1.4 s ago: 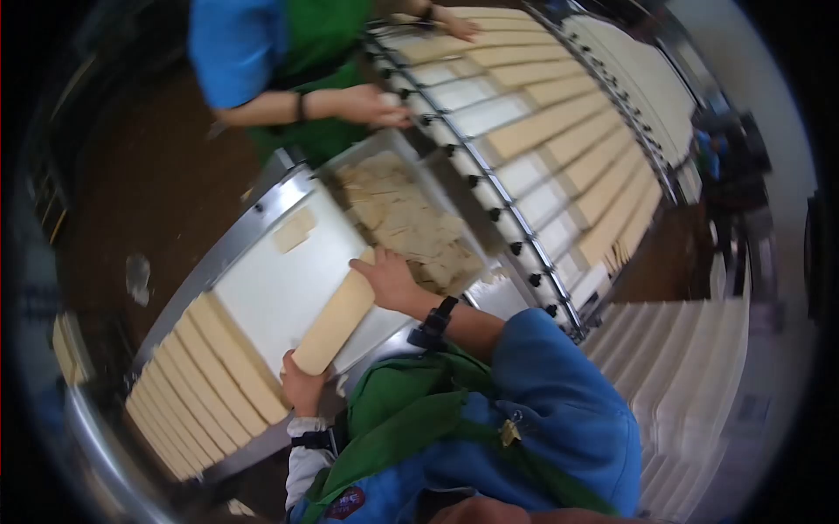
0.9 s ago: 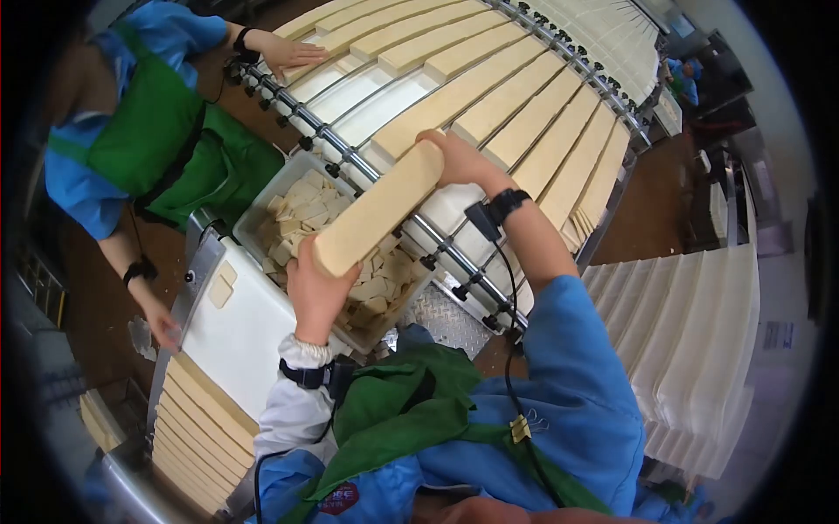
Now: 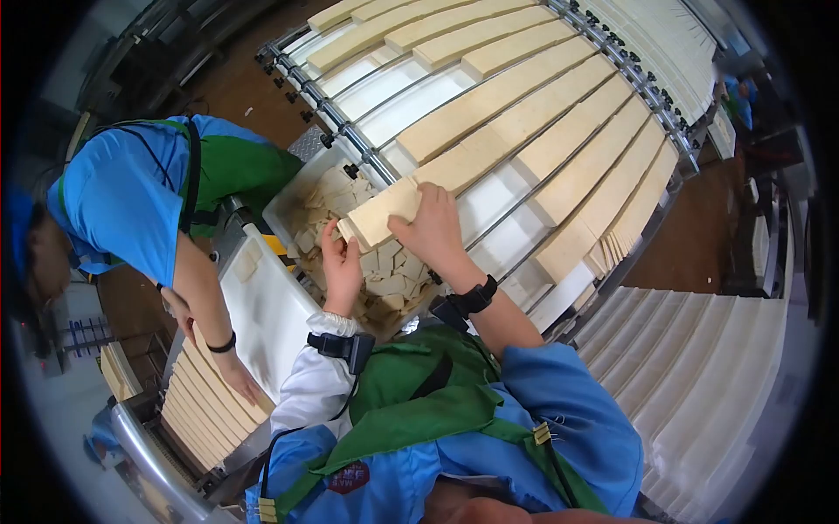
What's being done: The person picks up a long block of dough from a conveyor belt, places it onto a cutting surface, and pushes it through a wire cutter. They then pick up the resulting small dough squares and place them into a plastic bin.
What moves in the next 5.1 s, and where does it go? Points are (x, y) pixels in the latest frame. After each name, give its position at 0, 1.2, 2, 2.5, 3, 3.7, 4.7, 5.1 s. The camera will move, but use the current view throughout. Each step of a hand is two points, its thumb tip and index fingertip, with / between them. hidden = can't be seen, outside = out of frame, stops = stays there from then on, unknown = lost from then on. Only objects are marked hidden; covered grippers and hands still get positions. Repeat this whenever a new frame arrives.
long block of sliced dough: (409, 196) (461, 168) (461, 168) hidden hidden hidden hidden hidden
long block of sliced dough: (223, 389) (223, 389) (223, 389) (241, 362) (248, 360) (273, 346) (469, 272) (490, 261)
left hand: (351, 238)/(335, 219) (470, 213)/(470, 213) (301, 293)/(279, 285) (266, 412)/(249, 420) (267, 412)/(252, 409) (268, 400)/(244, 383) (443, 352)/(422, 298) (454, 307)/(429, 279)
right hand: (397, 218)/(420, 190) (500, 187)/(511, 170) (394, 254)/(390, 235) (226, 356)/(214, 343) (204, 360)/(191, 339) (265, 350)/(240, 297) (531, 248)/(522, 209) (500, 290)/(514, 279)

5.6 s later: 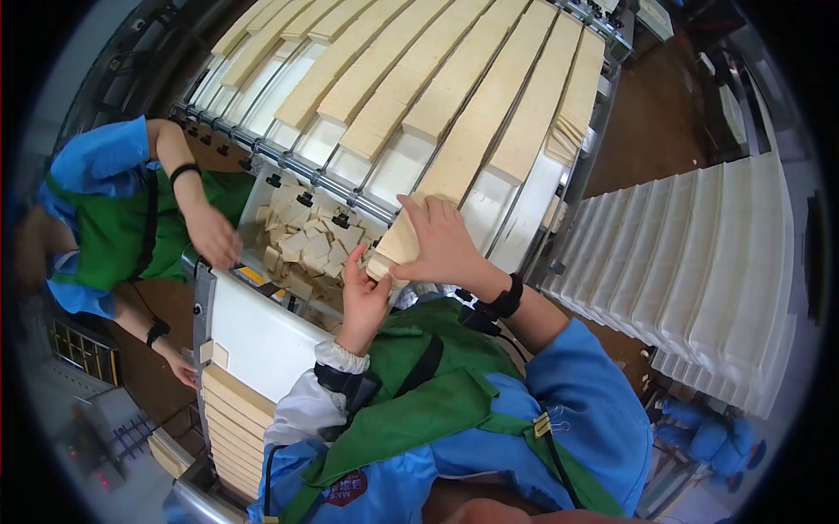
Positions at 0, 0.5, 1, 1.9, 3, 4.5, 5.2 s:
long block of sliced dough: (430, 203) (450, 177) (450, 177) hidden hidden hidden hidden
long block of sliced dough: (236, 406) (236, 406) (236, 406) (258, 398) (280, 367) (369, 211) (398, 149)
short stack of dough squares: (399, 241) (487, 202) (489, 190) hidden hidden hidden hidden
short stack of dough squares: hidden hidden hidden hidden hidden (339, 235) (307, 128)
loose dough square pieces: (378, 269) (371, 285) hidden hidden hidden hidden hidden
left hand: (388, 274)/(364, 243) (363, 297)/(340, 254) (307, 323)/(273, 307) (292, 427)/(279, 434) (296, 407)/(269, 403) (332, 265)/(310, 251) (294, 161)/(295, 160)
right hand: (404, 261)/(409, 199) (486, 233)/(493, 167) (471, 213)/(508, 169) (221, 406)/(202, 390) (277, 359)/(236, 338) (369, 218)/(383, 192) (326, 115)/(335, 91)

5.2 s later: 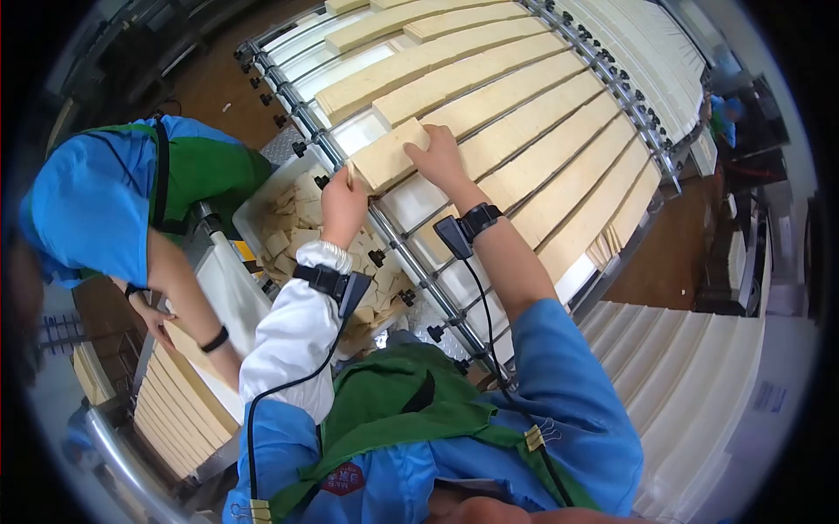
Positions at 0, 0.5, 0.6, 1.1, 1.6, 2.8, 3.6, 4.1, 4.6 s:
long block of sliced dough: (191, 386) (191, 386) (191, 386) (191, 386) (212, 370) (244, 368) (533, 352) (553, 318) (567, 301)
left hand: (356, 178)/(355, 176) (376, 170)/(369, 170) (370, 171)/(366, 170) (230, 280)/(205, 271) (247, 423)/(227, 428) (241, 411)/(217, 393) (495, 418)/(490, 377) (524, 386)/(515, 349) (533, 358)/(522, 324)
right hand: (407, 147)/(424, 125) (400, 246)/(410, 214) (400, 264)/(412, 232) (393, 267)/(408, 242) (199, 370)/(185, 354) (243, 377)/(221, 323) (577, 327)/(569, 293) (591, 235)/(597, 251) (596, 230)/(607, 235)

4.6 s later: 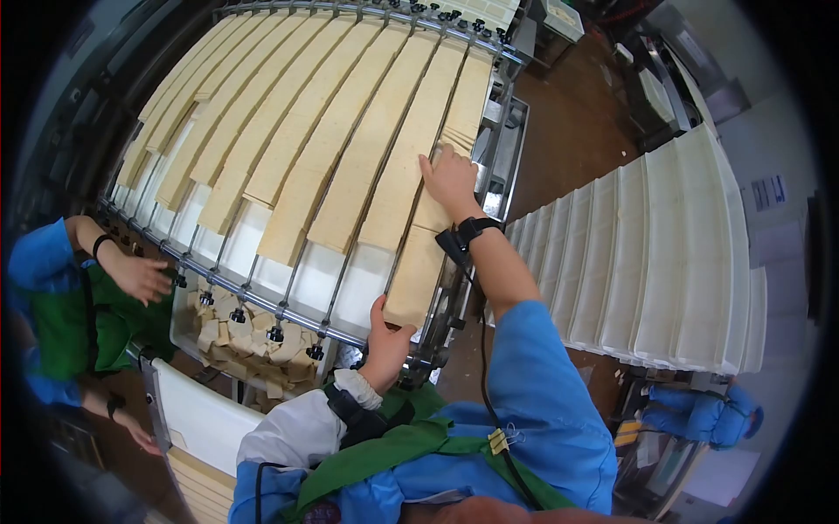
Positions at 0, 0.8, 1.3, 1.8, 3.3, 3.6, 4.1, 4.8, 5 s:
long block of sliced dough: (423, 249) (426, 238) (413, 261) (410, 222) stops
long block of sliced dough: (224, 499) (224, 499) (224, 499) (224, 499) (222, 457) (221, 445) (215, 415) (213, 289) (221, 269)
left hand: (414, 328)/(390, 299) (413, 304)/(393, 287) (401, 309)/(382, 292) (235, 408)/(213, 404) (250, 490)/(236, 491) (246, 481)/(223, 484) (230, 459)/(204, 453) (201, 353)/(168, 332) (198, 318)/(175, 303)
right hand: (417, 161)/(442, 156) (424, 143)/(451, 125) (415, 287)/(412, 230) (359, 298)/(342, 255) (184, 447)/(169, 424) (202, 435)/(181, 408) (208, 396)/(186, 387) (236, 246)/(234, 202) (226, 235)/(238, 200)

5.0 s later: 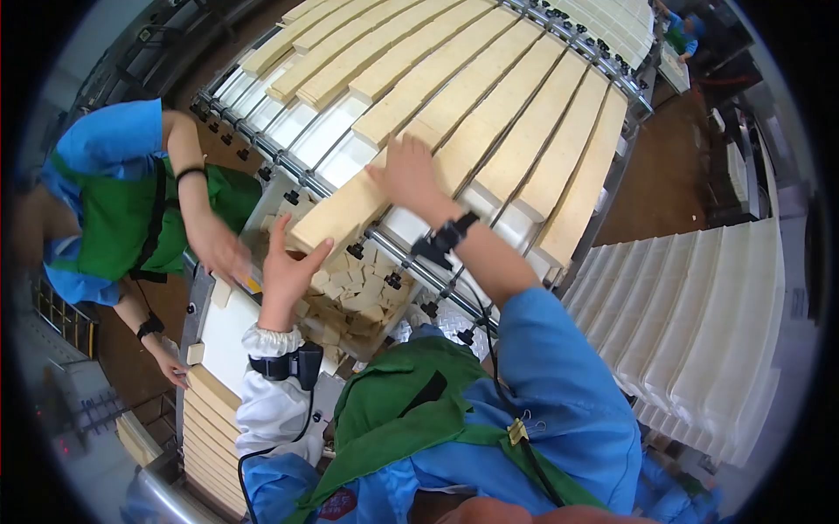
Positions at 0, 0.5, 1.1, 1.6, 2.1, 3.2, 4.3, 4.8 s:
long block of sliced dough: (357, 200) (348, 207) (379, 180) (379, 180) (379, 180) hidden hidden hidden
long block of sliced dough: (214, 414) (214, 414) (214, 414) (214, 414) (214, 414) (214, 414) (251, 392) (277, 375)
short stack of dough squares: hidden (317, 234) (310, 235) (409, 208) (416, 203) (320, 218) hidden hidden
left hand: (327, 241)/(292, 218) (309, 253)/(300, 240) (310, 260)/(305, 246) (392, 238)/(388, 231) (399, 233)/(394, 234) (283, 426)/(264, 432) (275, 434)/(254, 427) (279, 414)/(250, 401)
right hand: (372, 168)/(397, 139) (342, 226)/(361, 205) (326, 224)/(337, 195) (430, 202)/(434, 180) (435, 215)/(437, 193) (273, 313)/(260, 299) (211, 361)/(205, 337) (285, 355)/(269, 333)

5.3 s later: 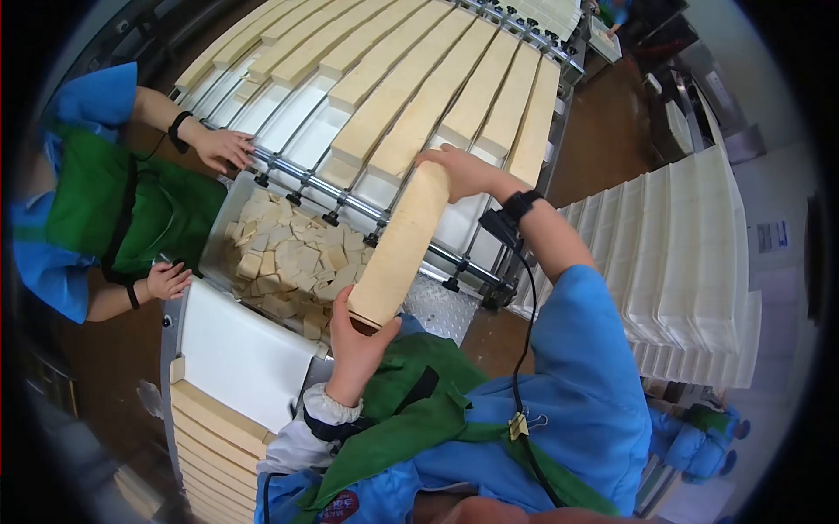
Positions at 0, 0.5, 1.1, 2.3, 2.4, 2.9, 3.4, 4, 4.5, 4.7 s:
long block of sliced dough: (400, 245) (419, 200) (421, 195) (430, 181) (430, 181) hidden hidden hidden hidden hidden
long block of sliced dough: (216, 427) (216, 427) (216, 427) (216, 427) (216, 427) (216, 427) (216, 427) (241, 396) stops
short stack of dough squares: hidden hidden (393, 234) (527, 168) (515, 184) (515, 184) hidden hidden hidden hidden
left hand: (395, 321)/(355, 286) (395, 245)/(361, 233) (386, 264)/(358, 235) (306, 318)/(276, 305) (305, 329)/(276, 318) (299, 416)/(280, 421) (289, 440)/(272, 444) (289, 442)/(273, 434) (284, 441)/(270, 434) (276, 433)/(262, 429)
right hand: (447, 195)/(417, 166) (444, 202)/(444, 183) (398, 252)/(409, 194) (496, 208)/(514, 166) (449, 212)/(460, 163) (345, 226)/(323, 191) (223, 423)/(204, 416) (200, 401)/(182, 384) (190, 396)/(176, 383) (194, 384)/(179, 364)

